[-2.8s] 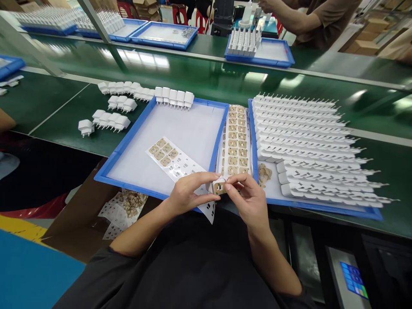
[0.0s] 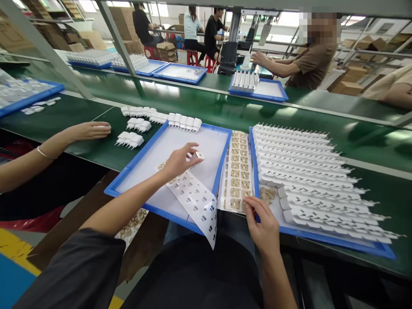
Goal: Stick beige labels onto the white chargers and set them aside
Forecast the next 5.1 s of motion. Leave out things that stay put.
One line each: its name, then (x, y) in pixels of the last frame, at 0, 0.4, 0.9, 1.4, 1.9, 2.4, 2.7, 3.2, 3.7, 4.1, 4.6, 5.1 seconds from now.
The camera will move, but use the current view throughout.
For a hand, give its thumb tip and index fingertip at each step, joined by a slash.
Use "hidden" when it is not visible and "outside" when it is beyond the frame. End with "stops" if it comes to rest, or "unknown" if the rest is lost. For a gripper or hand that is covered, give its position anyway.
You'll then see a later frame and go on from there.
white charger: (198, 156) (205, 123) (204, 126) stops
white charger: hidden hidden hidden hidden hidden hidden hidden hidden hidden (268, 180) (230, 204) (227, 205)
partly used label sheet: (192, 196) (192, 196) (192, 196) (191, 206) (187, 212) (173, 221) (178, 223) (184, 205) (183, 186) stops
beige label: hidden hidden hidden hidden hidden hidden (196, 207) (221, 214) (236, 221) (247, 219) (231, 227) (232, 219)
left hand: (202, 160)/(197, 146) (208, 124)/(204, 117) (206, 132)/(204, 127) (178, 180)/(187, 172) (179, 186)/(175, 179) (191, 203)/(196, 187) (195, 199)/(199, 187) (171, 165)/(171, 161) (254, 179)/(256, 166) (270, 188)/(266, 178) (223, 197)/(224, 196) (224, 214)/(226, 197)
right hand: (248, 206)/(242, 201) (247, 207)/(241, 202) (233, 204)/(230, 199) (208, 205)/(207, 196) (213, 216)/(210, 207) (196, 201)/(190, 195) (200, 202)/(196, 202) (229, 217)/(229, 219) (244, 226)/(243, 228) (255, 224)/(253, 225) (239, 221)/(240, 222) (239, 213)/(240, 213)

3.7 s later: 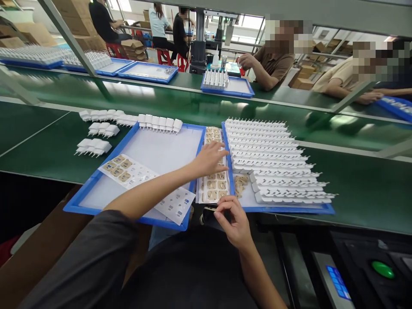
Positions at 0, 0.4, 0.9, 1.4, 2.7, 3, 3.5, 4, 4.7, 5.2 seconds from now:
white charger: hidden (237, 167) (202, 193) (200, 195) (199, 196) (198, 195) (201, 198) (189, 185) (185, 124) (183, 125)
beige label: (210, 209) (220, 205) (203, 214) (204, 207) (200, 199) (200, 201) (202, 204) (245, 185) hidden hidden
left hand: (227, 169)/(227, 156) (240, 174)/(237, 165) (195, 189)/(198, 187) (199, 204)/(198, 188) (199, 205)/(197, 193) (200, 203)/(198, 198) (201, 206)/(200, 198) (189, 192)/(188, 179) (187, 124)/(184, 122) (180, 133)/(179, 129)
right hand: (217, 211)/(216, 214) (228, 207)/(227, 209) (210, 207)/(210, 208) (210, 200)/(211, 200) (210, 192)/(214, 187) (203, 196)/(204, 192) (208, 195)/(205, 191) (245, 188)/(244, 183) (235, 191)/(231, 185) (195, 194)/(196, 187)

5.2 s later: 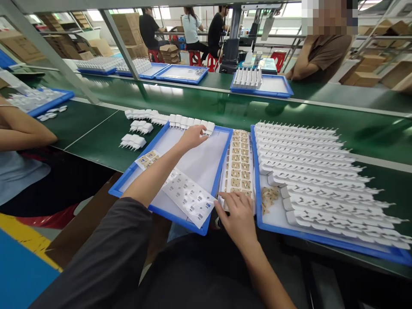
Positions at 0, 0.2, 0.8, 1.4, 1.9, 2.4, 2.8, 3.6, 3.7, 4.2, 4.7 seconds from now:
partly used label sheet: (178, 186) (178, 190) (216, 196) (216, 197) (215, 197) (199, 185) stops
beige label: hidden hidden hidden hidden (190, 197) (225, 214) (229, 216) (225, 224) (221, 224) (227, 210) (225, 210)
left hand: (207, 136)/(206, 131) (189, 147)/(190, 145) (186, 185)/(191, 170) (189, 185)/(188, 179) (192, 184)/(192, 179) (196, 166)/(194, 158) (277, 186)/(284, 177) (221, 211)/(225, 194) (221, 212)/(223, 191) (223, 216)/(229, 198) (222, 215)/(229, 198)
right hand: (218, 201)/(219, 195) (211, 201)/(208, 195) (260, 194)/(261, 188) (190, 191)/(188, 186) (193, 193)/(191, 194) (233, 215)/(232, 218) (236, 220)/(237, 222) (234, 217)/(233, 217) (228, 217)/(228, 217) (235, 204)/(235, 204) (232, 205)/(233, 203)

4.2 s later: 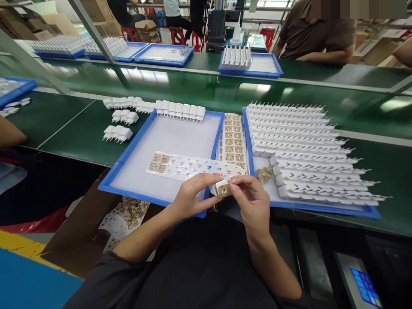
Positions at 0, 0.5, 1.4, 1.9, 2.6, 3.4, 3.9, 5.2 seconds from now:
white charger: (221, 187) (221, 188) (219, 185) (220, 187) (219, 187) (200, 171) (210, 111) (208, 114)
beige label: (225, 191) (222, 190) (219, 193) (219, 190) (221, 193) (272, 169) hidden hidden
left hand: (220, 197)/(225, 179) (220, 196)/(226, 179) (219, 193)/(223, 185) (220, 196)/(220, 181) (217, 193)/(225, 185) (201, 177)/(200, 163) (213, 115)/(207, 111) (165, 162)/(164, 155)
right hand: (232, 184)/(232, 184) (229, 185)/(230, 184) (221, 186)/(222, 185) (228, 191)/(226, 192) (226, 184)/(225, 185) (269, 168)/(268, 163) (258, 169)/(255, 167) (196, 173)/(188, 170)

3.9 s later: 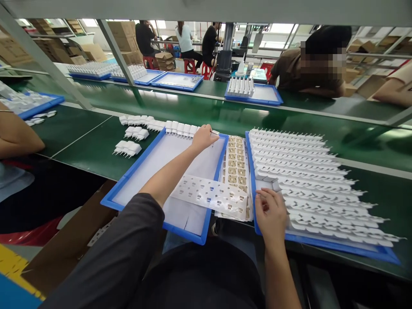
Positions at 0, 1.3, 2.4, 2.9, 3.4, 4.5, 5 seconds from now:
white charger: hidden hidden hidden hidden (247, 191) (218, 203) (215, 205)
partly used label sheet: (200, 193) (191, 191) (194, 185) stops
beige label: hidden hidden (225, 209) (240, 214) (243, 213) (221, 217) (221, 206)
left hand: (217, 137)/(212, 133) (168, 180)/(168, 173) unknown
right hand: (260, 195)/(257, 192) (198, 196)/(192, 192) (222, 209)/(223, 209) (246, 212)/(245, 214) (253, 212)/(252, 214) (230, 213)/(230, 214) (227, 201)/(228, 201)

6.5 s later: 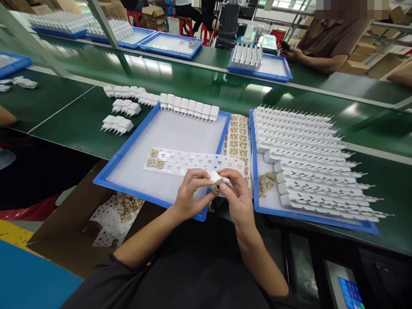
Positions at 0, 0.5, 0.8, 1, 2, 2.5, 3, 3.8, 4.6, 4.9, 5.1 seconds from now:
white charger: (216, 181) (215, 183) (219, 186) (215, 183) (227, 113) (222, 114) stops
partly used label sheet: (194, 163) (194, 163) (194, 163) (194, 163) (194, 163) (194, 163) (190, 165) (227, 176) (233, 170) stops
beige label: (216, 187) (218, 190) (219, 191) (232, 204) hidden hidden hidden hidden hidden hidden hidden
beige label: hidden hidden hidden hidden hidden hidden hidden (191, 181) (211, 183) (209, 184) (207, 185)
left hand: (216, 190)/(212, 183) (216, 191)/(215, 190) (218, 195)/(216, 187) (215, 192)/(210, 178) (231, 114)/(226, 110) (216, 132)/(214, 128) (168, 163)/(166, 155) (193, 164)/(193, 155) (202, 165)/(202, 160) stops
right hand: (224, 182)/(224, 177) (223, 184)/(222, 183) (225, 187)/(223, 185) (241, 192)/(239, 191) (261, 179)/(257, 173) (247, 178)/(243, 170) (227, 160)/(223, 155) (193, 177)/(187, 177) (218, 183)/(216, 183) (216, 186)/(214, 183) (212, 186)/(212, 179)

